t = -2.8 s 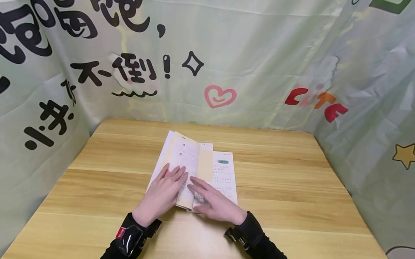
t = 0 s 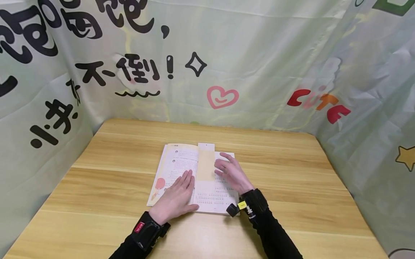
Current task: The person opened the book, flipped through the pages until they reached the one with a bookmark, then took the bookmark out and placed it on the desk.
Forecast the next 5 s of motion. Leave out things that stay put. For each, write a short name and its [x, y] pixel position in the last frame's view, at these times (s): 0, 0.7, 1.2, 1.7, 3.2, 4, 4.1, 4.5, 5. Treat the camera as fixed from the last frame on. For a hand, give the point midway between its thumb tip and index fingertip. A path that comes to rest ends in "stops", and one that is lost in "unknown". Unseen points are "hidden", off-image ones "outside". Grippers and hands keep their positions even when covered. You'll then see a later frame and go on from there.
beige and white paper bookmark: [206, 168] [202, 170] [203, 169] [206, 165] [228, 160] [245, 154] [246, 155] [248, 156] [248, 158]
right hand: [222, 158] [219, 161] [212, 164] [213, 162] [237, 157] [254, 152] [256, 153] [257, 154] [258, 156]

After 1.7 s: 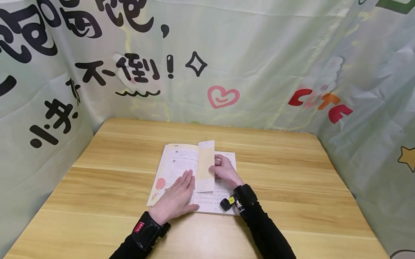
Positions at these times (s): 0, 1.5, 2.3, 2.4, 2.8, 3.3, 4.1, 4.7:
beige and white paper bookmark: [206, 166] [228, 161] [246, 156] [247, 156] [249, 158] [249, 160] stops
right hand: [214, 163] [238, 158] [255, 153] [257, 154] [258, 155] [259, 157] [262, 157] [264, 159]

